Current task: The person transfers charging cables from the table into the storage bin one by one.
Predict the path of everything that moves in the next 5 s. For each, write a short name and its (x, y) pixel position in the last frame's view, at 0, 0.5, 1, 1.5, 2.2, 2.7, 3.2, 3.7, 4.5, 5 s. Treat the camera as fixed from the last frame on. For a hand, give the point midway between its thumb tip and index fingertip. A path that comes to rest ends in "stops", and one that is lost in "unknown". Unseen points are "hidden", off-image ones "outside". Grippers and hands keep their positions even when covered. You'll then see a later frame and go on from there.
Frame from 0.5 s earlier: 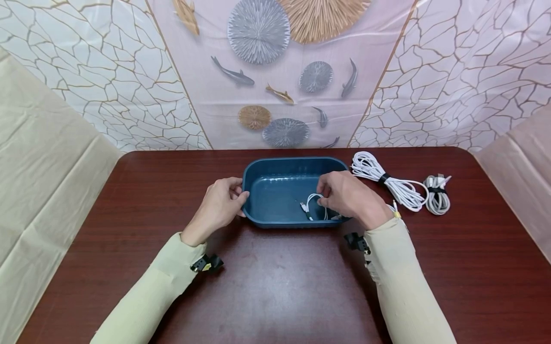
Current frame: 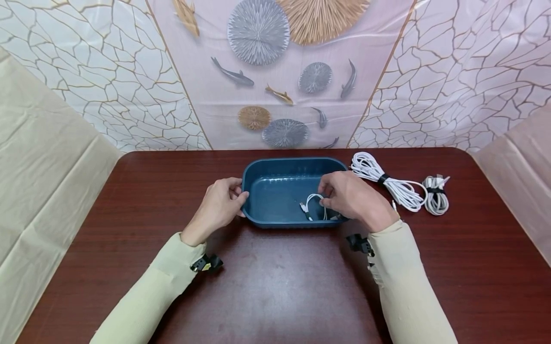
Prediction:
right hand: (325, 198) (327, 197) (330, 197) (333, 195) (341, 192) (344, 191) (348, 190) (351, 189) (356, 188) (359, 189)

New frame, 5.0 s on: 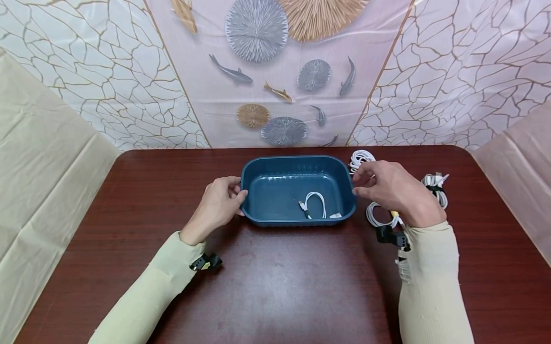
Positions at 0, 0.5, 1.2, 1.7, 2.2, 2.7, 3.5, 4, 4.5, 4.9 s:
right hand: (358, 187) (361, 187) (369, 187) (371, 187) (374, 190) (378, 193) (383, 196) (381, 199) (376, 198) (376, 198)

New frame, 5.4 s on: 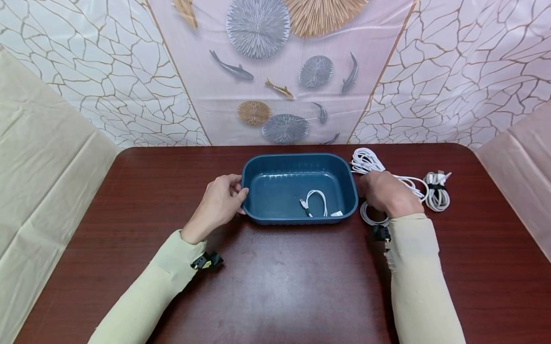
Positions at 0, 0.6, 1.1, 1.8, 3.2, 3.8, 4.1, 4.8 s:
small coiled white cable with yellow tie: (376, 212) (376, 212) (373, 212) hidden (366, 212) stops
right hand: (367, 196) (392, 200) (394, 205) unknown

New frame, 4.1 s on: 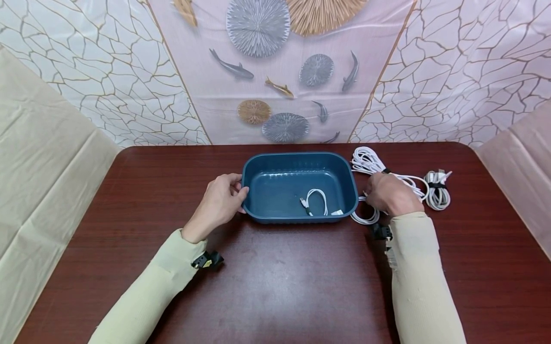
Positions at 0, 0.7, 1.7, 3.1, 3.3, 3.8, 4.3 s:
small coiled white cable with yellow tie: (365, 210) (365, 209) (366, 208) (371, 205) (372, 204) stops
right hand: (376, 201) (376, 201) (381, 203) (382, 194) (382, 193) (383, 189) (385, 188)

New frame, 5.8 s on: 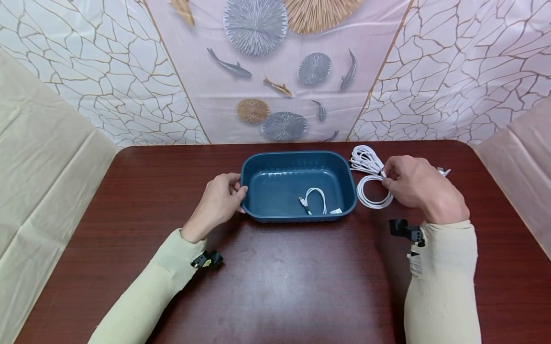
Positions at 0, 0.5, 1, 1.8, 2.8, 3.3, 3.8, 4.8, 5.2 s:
small coiled white cable with yellow tie: (375, 192) (373, 190) (369, 187) (363, 182) (356, 174) (352, 174) (348, 172) (338, 170) (334, 170)
right hand: (387, 180) (386, 177) (382, 175) (377, 168) (372, 163) (368, 164) (366, 164) (354, 162) (351, 162)

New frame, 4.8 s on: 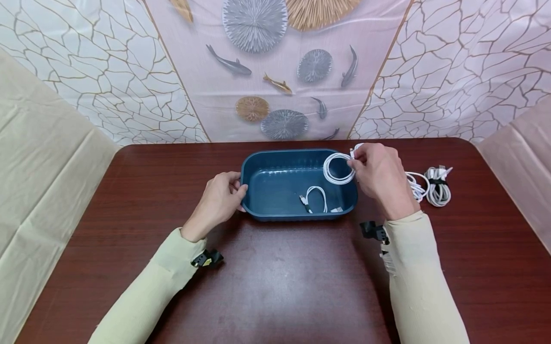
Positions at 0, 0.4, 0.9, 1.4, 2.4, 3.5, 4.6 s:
small coiled white cable with yellow tie: (339, 168) (335, 169) (332, 168) (329, 169) (324, 171) (318, 172) (316, 173)
right hand: (355, 160) (352, 160) (349, 160) (346, 161) (340, 164) (333, 170) (333, 172)

